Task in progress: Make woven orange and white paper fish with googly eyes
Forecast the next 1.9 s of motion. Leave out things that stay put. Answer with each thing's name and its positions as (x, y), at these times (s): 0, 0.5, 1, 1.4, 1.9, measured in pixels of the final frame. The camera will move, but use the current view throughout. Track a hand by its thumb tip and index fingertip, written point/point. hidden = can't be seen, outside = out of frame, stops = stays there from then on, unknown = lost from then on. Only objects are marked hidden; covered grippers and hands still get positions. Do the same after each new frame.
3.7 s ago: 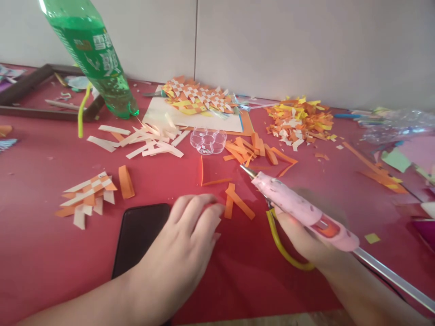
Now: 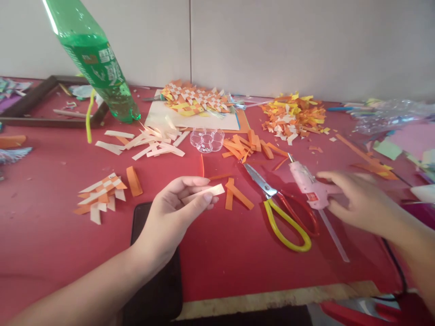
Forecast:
pink hot glue gun: (311, 188) (330, 196) stops
white paper strip: (208, 193) (212, 196) (215, 197) (216, 195) (217, 201)
left hand: (211, 190)/(207, 184) (215, 195)/(210, 187) (218, 196)/(213, 191) stops
right hand: (327, 195)/(315, 181) (278, 186)/(272, 180) (232, 192)/(234, 192) (240, 194)/(242, 189) (242, 198)/(238, 196)

